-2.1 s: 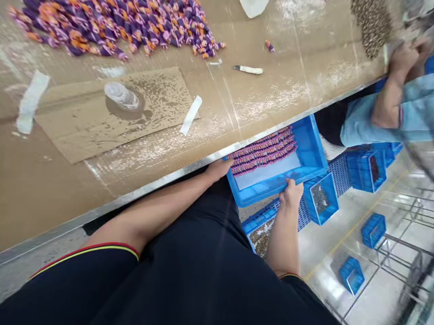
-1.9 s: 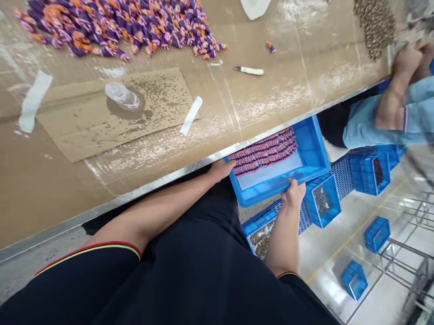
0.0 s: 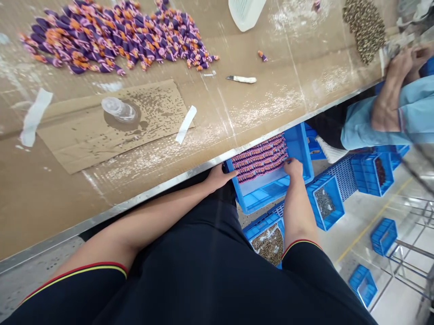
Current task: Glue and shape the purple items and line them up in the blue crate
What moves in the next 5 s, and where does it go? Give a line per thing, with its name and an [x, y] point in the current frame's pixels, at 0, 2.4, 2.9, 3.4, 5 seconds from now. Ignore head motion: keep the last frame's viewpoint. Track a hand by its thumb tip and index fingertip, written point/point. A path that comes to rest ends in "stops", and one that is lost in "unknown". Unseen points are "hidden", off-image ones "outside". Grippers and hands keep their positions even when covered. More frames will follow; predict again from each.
right hand: [286, 162]/[286, 161] [289, 139]/[287, 137] unknown

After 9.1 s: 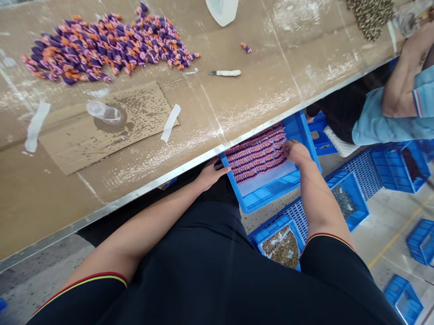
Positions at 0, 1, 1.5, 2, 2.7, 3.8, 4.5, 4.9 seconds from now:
right hand: [285, 151]/[281, 147] [277, 153]/[273, 151] [278, 153]/[275, 153] [275, 147]/[271, 145] [274, 147]/[272, 145] [281, 148]/[278, 146] [287, 149]/[283, 146] [285, 150]/[281, 147]

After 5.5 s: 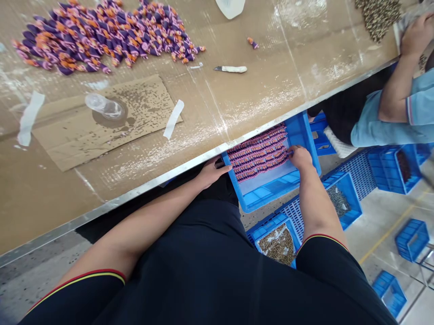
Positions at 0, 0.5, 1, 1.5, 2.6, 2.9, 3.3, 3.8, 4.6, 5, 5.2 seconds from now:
right hand: [291, 155]/[287, 151] [287, 153]/[286, 153] [293, 149]/[293, 150] [290, 146]/[287, 146] [288, 149]/[287, 147] [288, 148]/[287, 148] [288, 148]/[288, 148] [292, 147]/[291, 145] [292, 148]/[290, 148] [291, 148]/[289, 147] [289, 150]/[288, 149]

